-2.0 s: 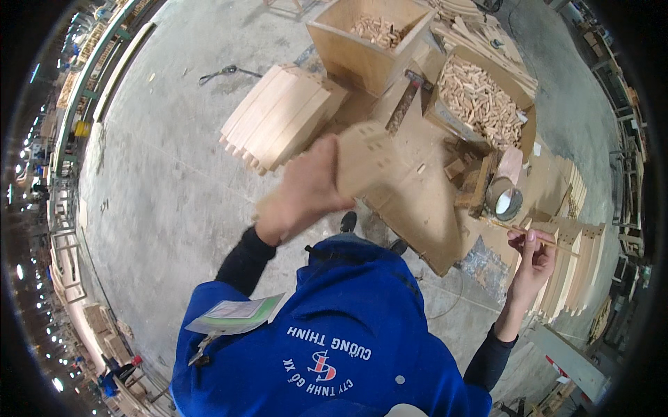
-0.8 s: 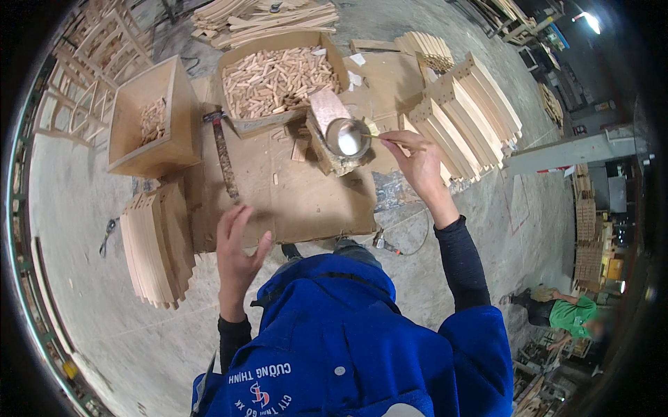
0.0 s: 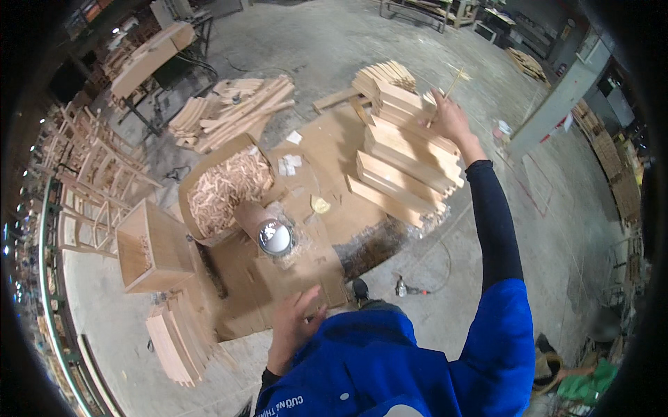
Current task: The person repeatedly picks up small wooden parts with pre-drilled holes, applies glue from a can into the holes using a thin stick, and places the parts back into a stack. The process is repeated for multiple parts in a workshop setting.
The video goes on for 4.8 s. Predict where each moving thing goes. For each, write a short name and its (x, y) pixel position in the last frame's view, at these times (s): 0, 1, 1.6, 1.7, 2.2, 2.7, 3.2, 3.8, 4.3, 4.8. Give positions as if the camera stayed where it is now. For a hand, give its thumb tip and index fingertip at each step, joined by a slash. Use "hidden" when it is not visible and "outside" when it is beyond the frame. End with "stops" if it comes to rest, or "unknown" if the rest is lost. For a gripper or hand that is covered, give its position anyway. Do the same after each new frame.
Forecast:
thin wooden glue stick: (443, 99) (404, 173) (324, 293) (336, 281) (317, 243) (313, 232) (316, 230) (312, 228) (313, 231) (312, 237)
bundle of drilled wooden slats: (409, 108) (339, 187) (280, 305) (290, 292) (263, 314) (272, 312) (275, 309) (270, 311) (269, 327) (274, 333)
left hand: (325, 310)/(318, 292) (347, 276)/(316, 243) (307, 306)/(259, 291) (302, 306)/(255, 286) (277, 337)/(239, 301) (290, 317)/(265, 289) (293, 310)/(269, 288) (288, 320)/(250, 291) (286, 344)/(246, 309) (292, 351)/(251, 316)
right hand: (421, 115)/(432, 93) (377, 214)/(383, 181) (307, 313)/(295, 279) (315, 284)/(309, 256) (315, 238)/(307, 233) (305, 234)/(304, 228) (309, 233)/(311, 228) (301, 233)/(303, 227) (302, 237)/(303, 231) (300, 243)/(301, 239)

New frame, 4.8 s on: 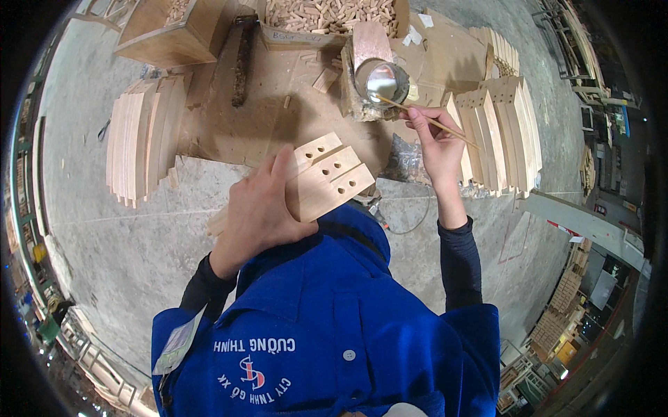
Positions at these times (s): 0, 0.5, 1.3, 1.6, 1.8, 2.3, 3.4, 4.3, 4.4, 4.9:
thin wooden glue stick: (428, 120) (432, 106) (442, 176) (439, 175) (437, 174) (439, 168) (433, 178) (425, 146) (426, 145) (432, 146)
bundle of drilled wooden slats: (303, 186) (305, 191) (307, 198) stops
left hand: (308, 220)/(286, 147) (313, 225)/(293, 152) (316, 228)/(297, 158) (318, 226)/(297, 158) (316, 228)/(295, 155) (318, 223)/(297, 154) (317, 226)/(297, 154) (321, 223)/(303, 155) stops
right hand: (411, 114)/(411, 111) (432, 102)/(426, 100) (419, 179)/(424, 169) (413, 179)/(417, 169) (410, 178)/(415, 167) (416, 172)/(418, 164) (401, 184)/(406, 172) (394, 154)/(398, 147) (395, 154)/(398, 146) (407, 150)/(409, 141)

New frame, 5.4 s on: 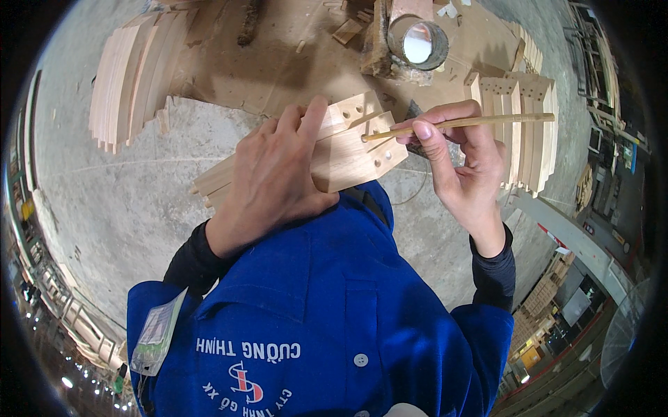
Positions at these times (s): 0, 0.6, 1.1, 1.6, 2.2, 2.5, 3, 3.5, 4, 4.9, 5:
thin wooden glue stick: (459, 123) (471, 123) (477, 79) (467, 77) (476, 94) (468, 111) (459, 110) (462, 107) (444, 113) (501, 82) (497, 80)
bundle of drilled wooden slats: (315, 153) (315, 155) (313, 155) (313, 155) (312, 160) (313, 160) (313, 160) (313, 160) (313, 163) (303, 160) (302, 159)
left hand: (323, 189)/(316, 102) (323, 190)/(315, 103) (324, 187)/(313, 104) (321, 188)/(312, 107) (326, 193)/(318, 109) (327, 194)/(321, 112) (326, 195)/(320, 112) (322, 198)/(317, 111) (322, 200)/(318, 115) (315, 194)/(306, 111) (315, 195)/(305, 111)
right hand: (414, 126)/(423, 120) (437, 120)/(439, 114) (459, 70)/(463, 74) (469, 75)/(466, 70) (485, 91)/(474, 85) (437, 109)/(445, 102) (421, 108)/(429, 102) (428, 105)/(436, 99) (394, 117)/(407, 115) (488, 72)/(489, 71) (483, 71)/(484, 71)

